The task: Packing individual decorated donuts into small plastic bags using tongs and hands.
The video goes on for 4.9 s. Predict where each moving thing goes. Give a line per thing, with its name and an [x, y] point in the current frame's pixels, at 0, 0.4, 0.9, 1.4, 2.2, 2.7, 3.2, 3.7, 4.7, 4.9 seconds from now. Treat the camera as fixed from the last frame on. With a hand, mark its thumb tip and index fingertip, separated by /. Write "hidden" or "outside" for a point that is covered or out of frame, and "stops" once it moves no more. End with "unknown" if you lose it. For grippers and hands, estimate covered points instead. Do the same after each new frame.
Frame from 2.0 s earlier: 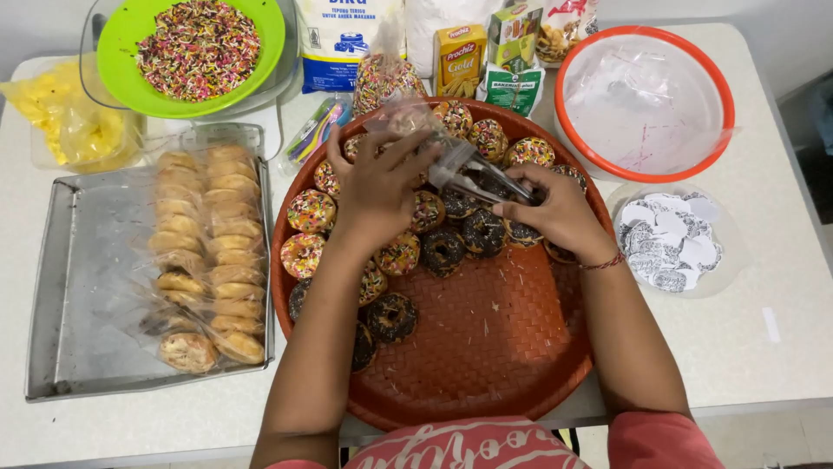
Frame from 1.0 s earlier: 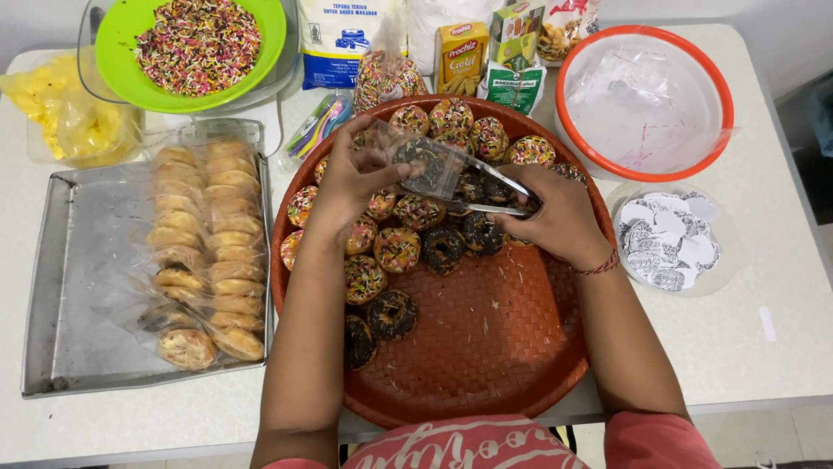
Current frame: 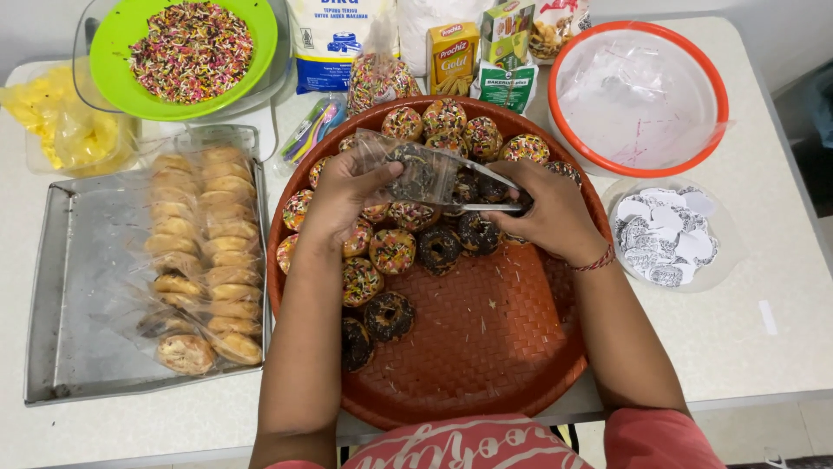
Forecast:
metal tongs: [471, 188] [476, 184] [474, 188] [495, 166] [464, 161] [460, 164] [468, 165] [468, 165] [466, 172] [465, 175]
chocolate-topped donut: [411, 173] [405, 168] [394, 166] [332, 139] [28, 376] [149, 368] [175, 360] [192, 355] [202, 360] [202, 360]
small clear plastic bag: [411, 171] [402, 164] [413, 172] [345, 125] outside [148, 364] [171, 360] [185, 357] [194, 366] [194, 366]
left hand: [400, 167]/[399, 152] [394, 161]/[390, 144] [409, 172]/[405, 157] [330, 125]/[331, 113] [8, 389]/[23, 370] [159, 387]/[136, 366] [180, 384]/[178, 345] [189, 372]/[171, 355] [89, 334]/[153, 286] [88, 332]/[162, 284]
right hand: [487, 214]/[488, 164] [489, 211]/[492, 162] [487, 212]/[487, 164] [491, 205]/[504, 149] [483, 199]/[493, 155] [480, 200]/[491, 154] [484, 201]/[497, 155] [483, 204]/[499, 160] [482, 209]/[491, 159] [478, 213]/[485, 164]

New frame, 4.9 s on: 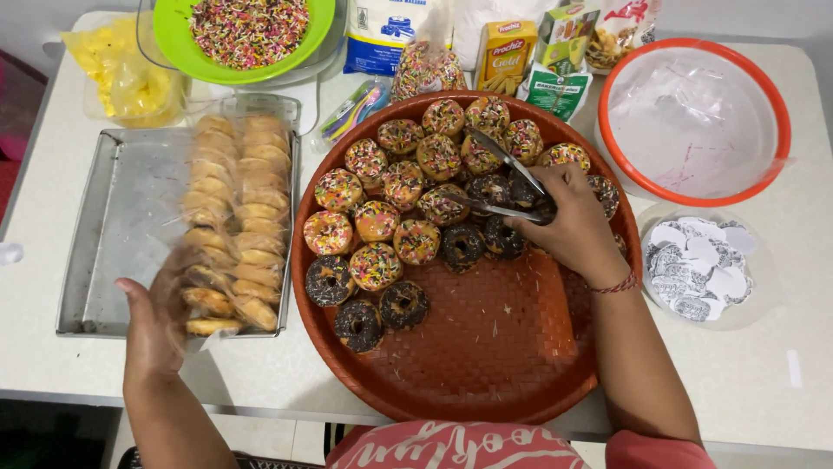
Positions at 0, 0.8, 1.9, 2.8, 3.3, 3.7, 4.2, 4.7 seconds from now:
metal tongs: [505, 182] [545, 153] stops
small clear plastic bag: hidden hidden hidden [513, 204] [469, 200] [476, 199] [486, 195] [487, 190]
left hand: [115, 282]/[188, 244] [421, 249]/[411, 174] [476, 205]/[473, 175] [516, 234]/[472, 138] [458, 176]/[448, 143] [474, 175]/[468, 169] [490, 177]/[481, 178] [488, 197]/[472, 136]
right hand: [508, 221]/[524, 172] [552, 178]/[574, 137] [654, 162]/[677, 140] [557, 197]/[530, 189] [495, 195]/[494, 168] [489, 193]/[490, 190] [513, 181]/[509, 203] [515, 181]/[518, 209]

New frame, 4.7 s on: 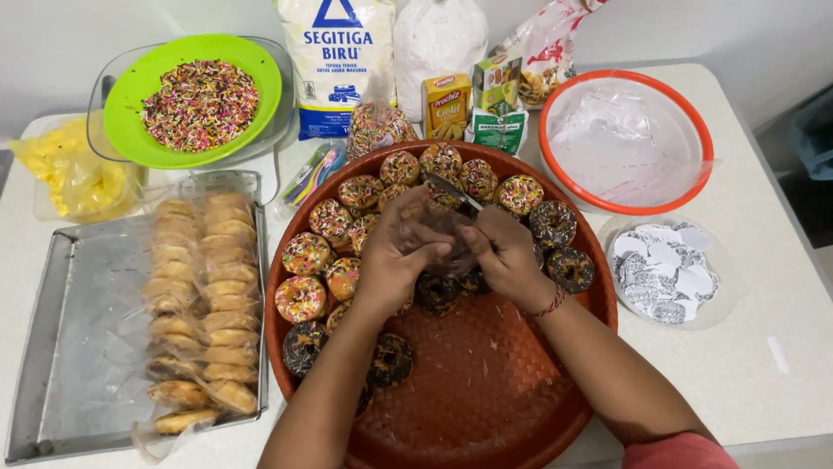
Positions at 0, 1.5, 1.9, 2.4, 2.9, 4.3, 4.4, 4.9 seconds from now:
small clear plastic bag: [444, 237] [456, 217] [455, 217] [434, 217] [439, 232] [451, 214] stops
left hand: [445, 244]/[421, 191] [432, 221]/[449, 187] [394, 210]/[406, 185] [371, 205]/[386, 166] [387, 202]/[423, 180] [410, 215]/[386, 199] [412, 212]/[384, 192] [395, 202]/[379, 179]
right hand: [468, 225]/[477, 250] [470, 217]/[477, 204] [452, 238]/[455, 218] [427, 272]/[418, 220] [422, 290]/[408, 235] [430, 270]/[426, 204] [426, 273]/[420, 210] [421, 276]/[424, 204]

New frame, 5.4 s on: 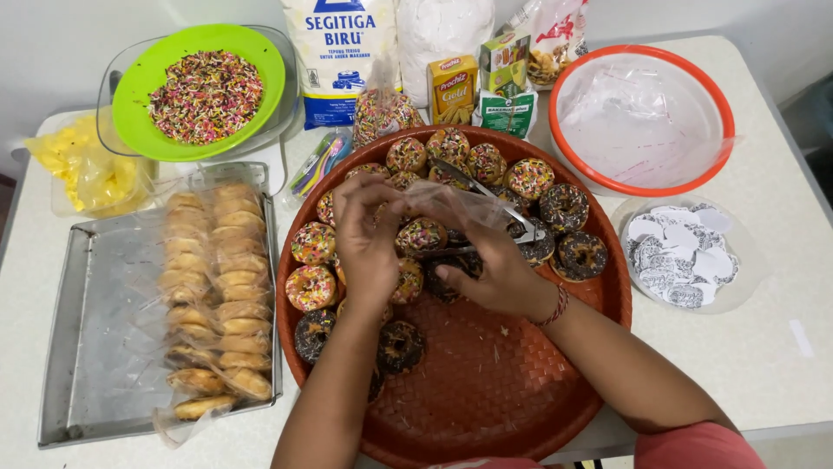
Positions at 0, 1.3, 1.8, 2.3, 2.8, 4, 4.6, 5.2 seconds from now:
metal tongs: [497, 214] [473, 216] [465, 221] [494, 268] [509, 219] [482, 230] [473, 217] [468, 214]
small clear plastic bag: [453, 206] [355, 212] [355, 214] [354, 214] [355, 214] [383, 213] [401, 202] [401, 196]
chocolate-topped donut: hidden hidden hidden hidden [461, 218] [421, 226] [417, 205] [406, 198]
left hand: [398, 197]/[398, 198] [303, 193]/[320, 185] [299, 192]/[317, 185] [298, 193]/[317, 185] [302, 195]/[320, 186] [332, 190]/[343, 182] [377, 197]/[354, 170] [398, 199]/[372, 169]
right hand: [427, 268]/[427, 205] [466, 246]/[484, 164] [474, 257]/[472, 179] [517, 295]/[507, 247] [534, 252]/[527, 196] [500, 256]/[488, 209] [497, 245]/[490, 195] [495, 242]/[489, 190]

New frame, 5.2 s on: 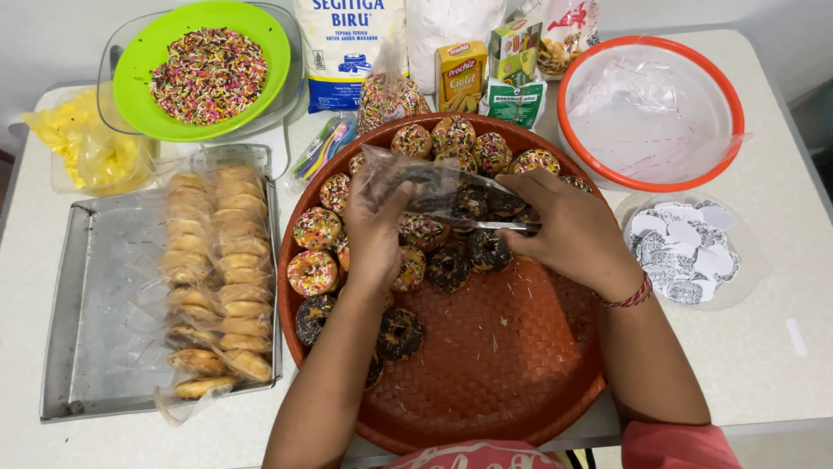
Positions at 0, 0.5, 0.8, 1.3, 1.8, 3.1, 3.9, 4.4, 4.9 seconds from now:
metal tongs: [478, 205] [482, 204] [483, 205] [491, 201] [485, 197] [486, 187] [492, 189] [489, 197] [506, 197]
small clear plastic bag: [409, 184] [408, 182] [412, 184] [429, 181] [436, 182] [47, 203] [141, 213] [159, 200] [159, 200]
chocolate-topped donut: [414, 186] [408, 181] [402, 184] [414, 179] [413, 179] [53, 210] [134, 210] [153, 202] [153, 202]
left hand: [406, 187]/[379, 155] [411, 185]/[382, 155] [415, 186]/[392, 163] [378, 173]/[378, 158] [410, 186]/[399, 163] [79, 205]/[66, 204] [148, 208]/[115, 206] [45, 205]/[28, 188] [369, 262]/[369, 236]
right hand: [503, 234]/[499, 181] [501, 228]/[496, 182] [499, 226]/[495, 183] [509, 223]/[505, 178] [512, 225]/[508, 177] [496, 219]/[506, 162] [500, 224]/[507, 164] [499, 235]/[508, 169] [532, 199]/[551, 149]

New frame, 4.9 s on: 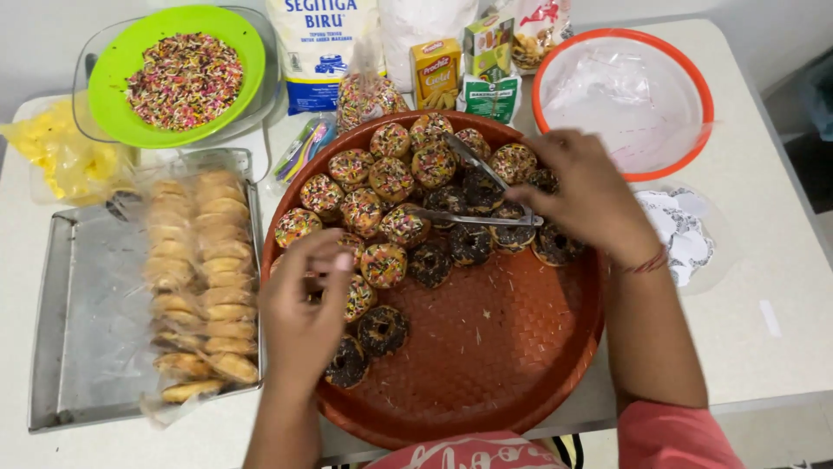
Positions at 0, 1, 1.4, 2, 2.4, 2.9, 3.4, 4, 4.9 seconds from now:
metal tongs: [487, 190] [487, 190] [487, 190] [487, 190] [487, 190] [487, 190] [487, 190] [460, 189] [475, 178]
small clear plastic bag: hidden hidden hidden hidden [625, 107] [517, 175] [392, 173] [354, 160] [334, 138]
left hand: [341, 258]/[339, 232] [426, 242]/[434, 231] [340, 252]/[340, 234] [304, 243]/[257, 235] [312, 253]/[275, 236] [409, 233]/[350, 159] [376, 182]/[382, 194] [353, 169]/[369, 193] [327, 149]/[331, 159]
right hand: [504, 191]/[523, 140] [596, 131]/[600, 98] [633, 99]/[630, 102] [635, 99]/[633, 102] [627, 96]/[628, 90] [525, 142]/[510, 143] [452, 178]/[453, 161] [474, 227]/[485, 163] [497, 210]/[498, 165]

